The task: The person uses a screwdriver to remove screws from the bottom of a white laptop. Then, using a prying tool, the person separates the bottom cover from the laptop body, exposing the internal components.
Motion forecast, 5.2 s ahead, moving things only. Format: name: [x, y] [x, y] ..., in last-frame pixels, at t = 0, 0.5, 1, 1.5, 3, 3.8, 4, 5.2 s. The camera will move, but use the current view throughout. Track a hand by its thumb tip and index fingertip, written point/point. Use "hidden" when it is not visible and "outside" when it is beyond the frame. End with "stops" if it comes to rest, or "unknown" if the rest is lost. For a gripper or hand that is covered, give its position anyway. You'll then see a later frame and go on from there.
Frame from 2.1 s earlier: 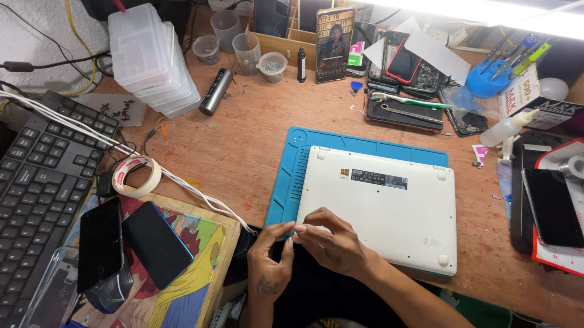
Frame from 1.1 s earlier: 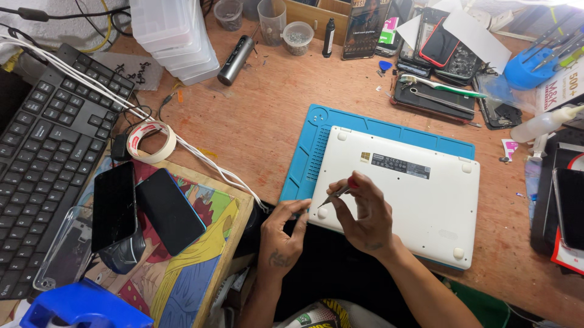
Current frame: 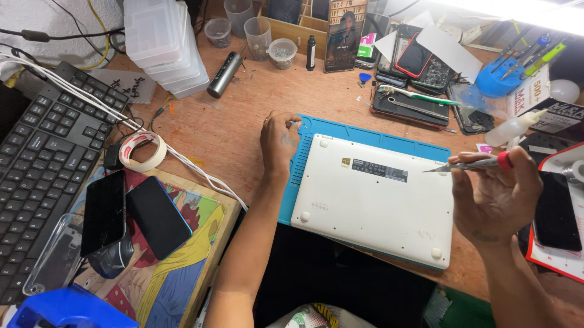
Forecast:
silver precision screwdriver with red cap: [473, 165] [461, 167] [452, 164] [448, 162] [450, 153] [446, 161] [435, 182] [345, 228]
dark metal cylindrical electric tool: [224, 75] [224, 75] [224, 75] [217, 77] [232, 29] [239, 46] stops
left hand: [298, 122]/[298, 119] [300, 127]/[301, 119] [284, 111]/[285, 105] [242, 73]/[231, 55] [245, 35]/[219, 22] [279, 62]/[272, 51] [326, 159]/[329, 152] [320, 204]/[331, 198]
right hand: [458, 175]/[511, 152] [447, 174]/[498, 153] [438, 172]/[485, 148] [434, 172]/[480, 144] [437, 164]/[480, 134] [431, 170]/[474, 141] [424, 191]/[461, 165] [341, 237]/[349, 219]

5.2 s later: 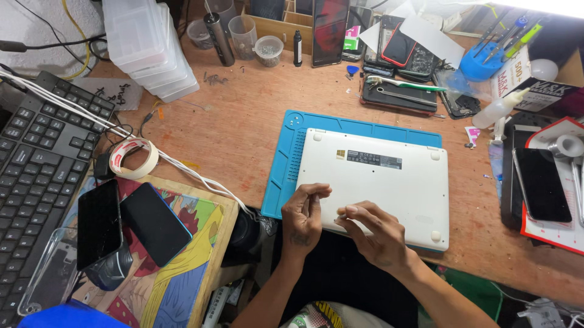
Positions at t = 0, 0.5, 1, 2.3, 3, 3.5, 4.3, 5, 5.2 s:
silver precision screwdriver with red cap: [343, 215] [345, 216] [346, 217] [351, 209] [388, 190] [404, 189] [411, 187] [431, 215] [431, 219]
left hand: [316, 194]/[327, 187] [319, 195]/[330, 188] [318, 194]/[330, 187] [325, 211]/[338, 189] [321, 181]/[321, 177] [296, 116]/[295, 116] [287, 112]/[293, 109] [358, 198]/[375, 187] [357, 195]/[371, 187]
right hand: [339, 225]/[346, 205] [345, 221]/[345, 204] [338, 232]/[347, 214] [355, 220]/[361, 193] [386, 196]/[411, 173] [402, 194]/[428, 173] [407, 192]/[432, 171] [429, 220]/[450, 201] [430, 223]/[449, 204]

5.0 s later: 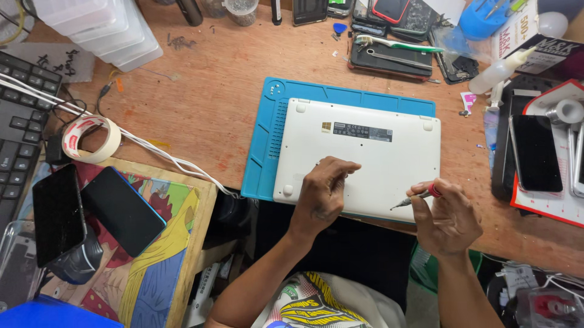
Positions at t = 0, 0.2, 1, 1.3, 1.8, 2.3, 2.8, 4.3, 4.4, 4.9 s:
silver precision screwdriver with red cap: [418, 197] [418, 200] [411, 218] [412, 214] [418, 212] [420, 211] [417, 212] [459, 199] stops
left hand: [341, 179]/[359, 167] [340, 176]/[355, 168] [338, 181]/[352, 174] [376, 195]/[392, 187] [379, 196]/[393, 187] [373, 264]/[383, 252] [386, 193]/[403, 183] [389, 196]/[391, 189] [356, 164]/[359, 155] [269, 88]/[269, 87]
right hand: [416, 201]/[439, 182] [416, 204]/[438, 185] [408, 226]/[422, 209] [412, 220]/[427, 206] [410, 221]/[436, 204] [413, 217]/[444, 202] [411, 217]/[436, 202] [455, 202]/[501, 189] [458, 199]/[504, 189] [460, 195]/[504, 185]

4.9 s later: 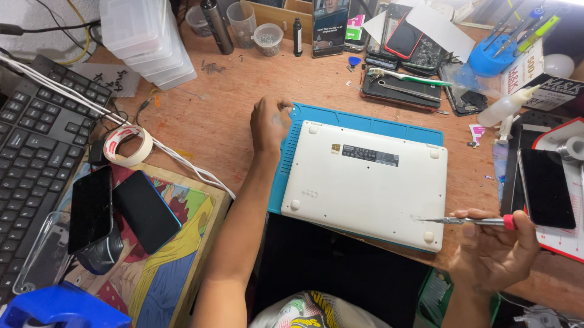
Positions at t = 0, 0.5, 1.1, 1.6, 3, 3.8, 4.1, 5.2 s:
silver precision screwdriver with red cap: [470, 221] [490, 226] [483, 246] [478, 244] [475, 249] [478, 249] [479, 252] [483, 245]
left hand: [289, 109]/[290, 108] [297, 104]/[302, 99] [397, 187]/[408, 180] [394, 187]/[404, 181] [430, 224]/[441, 215] [425, 223]/[439, 215] stops
right hand: [470, 222]/[516, 215] [488, 228]/[536, 221] [482, 249]/[511, 239] [471, 242]/[500, 238] [477, 252]/[500, 243] [485, 255]/[504, 246] [480, 252]/[504, 247] [481, 252]/[511, 239]

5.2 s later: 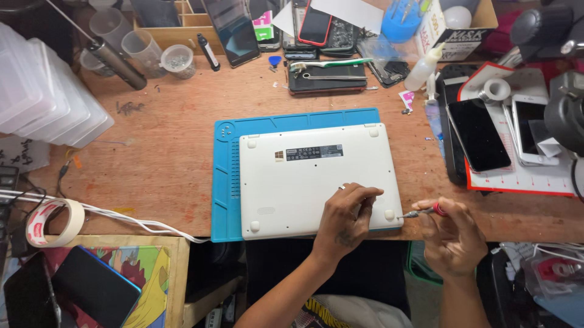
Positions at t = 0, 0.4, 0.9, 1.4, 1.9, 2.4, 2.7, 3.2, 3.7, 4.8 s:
silver precision screwdriver with red cap: [423, 212] [437, 210] [450, 197] [417, 169] [410, 167] [408, 164] [407, 166] [406, 164] [408, 165] [409, 169]
left hand: [371, 203]/[380, 195] [388, 216]/[386, 206] [374, 206]/[375, 200] [221, 134]/[219, 132] [216, 134]/[217, 129] [279, 147]/[286, 139] [329, 170]/[335, 160] [333, 176]/[339, 167] [333, 176]/[340, 169] [335, 178]/[342, 171]
right hand: [424, 218]/[443, 200] [442, 214]/[473, 197] [451, 203]/[488, 191] [418, 170]/[436, 156] [411, 169]/[428, 155] [404, 168]/[422, 148] [399, 170]/[415, 153] [406, 165]/[417, 149] [411, 172]/[424, 155] [412, 173]/[427, 158]

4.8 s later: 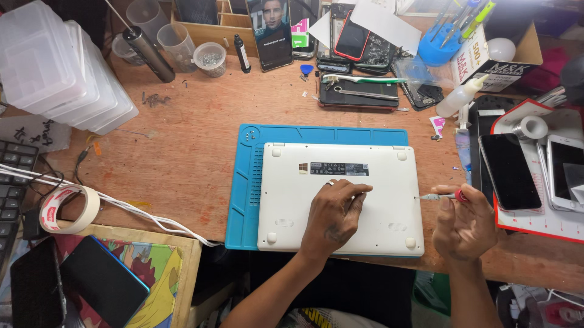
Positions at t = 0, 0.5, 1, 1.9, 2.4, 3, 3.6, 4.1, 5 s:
silver precision screwdriver with red cap: [442, 196] [441, 198] [440, 198] [449, 194] [443, 194] [464, 195] [467, 194] [470, 200] [467, 196]
left hand: [362, 196]/[370, 190] [373, 201]/[377, 193] [379, 204]/[383, 197] [402, 211]/[408, 203] [401, 212]/[407, 202] [401, 209]/[406, 199] [387, 203]/[386, 198] [247, 129]/[247, 127] [239, 131]/[241, 121]
right hand: [445, 201]/[464, 188] [434, 198]/[453, 190] [430, 199]/[454, 188] [447, 199]/[470, 181] [434, 200]/[464, 182] [465, 198]/[503, 185] [469, 195]/[506, 185] [471, 202]/[512, 192] [470, 196]/[507, 186]

